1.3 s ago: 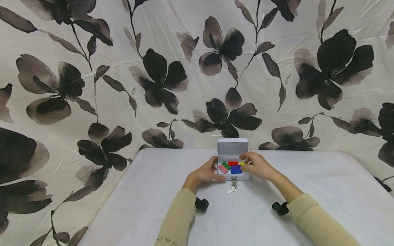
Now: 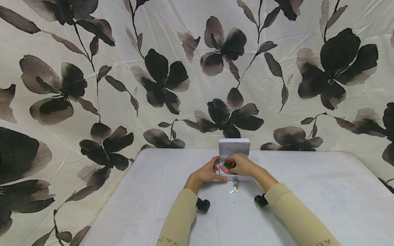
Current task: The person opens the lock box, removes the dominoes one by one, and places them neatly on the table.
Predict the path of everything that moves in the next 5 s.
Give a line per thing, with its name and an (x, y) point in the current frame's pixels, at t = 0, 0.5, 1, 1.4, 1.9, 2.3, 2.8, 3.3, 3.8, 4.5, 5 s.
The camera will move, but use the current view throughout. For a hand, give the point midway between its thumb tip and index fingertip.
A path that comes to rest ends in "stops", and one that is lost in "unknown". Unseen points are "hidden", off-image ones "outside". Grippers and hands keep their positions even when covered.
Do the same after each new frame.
green domino: (228, 165) (229, 167) (229, 168) (229, 168) (230, 168) (230, 168) (230, 166) (232, 165) (236, 164) (243, 164) (246, 164)
right hand: (220, 166) (220, 167) (222, 167) (222, 168) (222, 169) (222, 168) (222, 167) (224, 165) (228, 164) (235, 165) (238, 165)

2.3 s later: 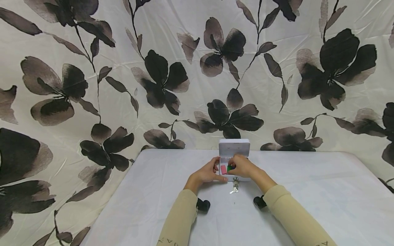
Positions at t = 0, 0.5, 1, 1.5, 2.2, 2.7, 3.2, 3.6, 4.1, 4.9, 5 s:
green domino: (230, 168) (230, 166) (232, 165) (236, 164) (243, 165) (246, 165) (250, 165) (255, 165) stops
right hand: (222, 169) (222, 167) (224, 165) (228, 165) (235, 165) (238, 165) (242, 166) (246, 166) stops

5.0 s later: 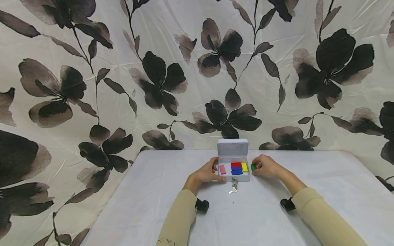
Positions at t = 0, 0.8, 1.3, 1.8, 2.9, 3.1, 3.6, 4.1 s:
right hand: (245, 168) (245, 168) (248, 169) (253, 171) (245, 171) (240, 171) (231, 170) (225, 168)

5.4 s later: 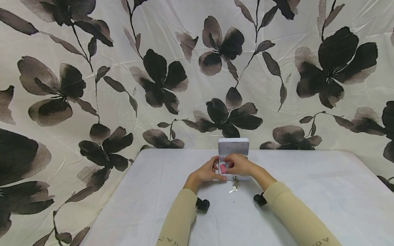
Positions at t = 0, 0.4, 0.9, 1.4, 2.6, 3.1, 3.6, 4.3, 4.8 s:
pink domino: (223, 168) (223, 168) (223, 168) (223, 167) (224, 165) (229, 165) (235, 165) (244, 165) (250, 165)
right hand: (218, 166) (218, 167) (216, 168) (216, 169) (217, 166) (222, 165) (228, 165) (236, 165) (242, 165)

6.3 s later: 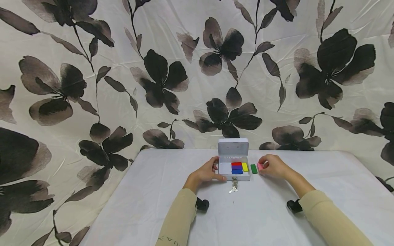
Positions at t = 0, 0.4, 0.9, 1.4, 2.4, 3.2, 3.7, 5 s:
right hand: (252, 168) (252, 168) (252, 168) (252, 168) (252, 165) (239, 165) (232, 166) (228, 169)

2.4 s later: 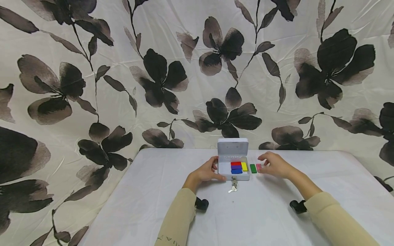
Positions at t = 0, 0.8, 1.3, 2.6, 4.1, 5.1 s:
blue domino: (236, 172) (236, 172) (236, 172) (230, 170) (225, 170) (223, 169)
right hand: (251, 165) (238, 165) (231, 166) (228, 169) (220, 168) (217, 169)

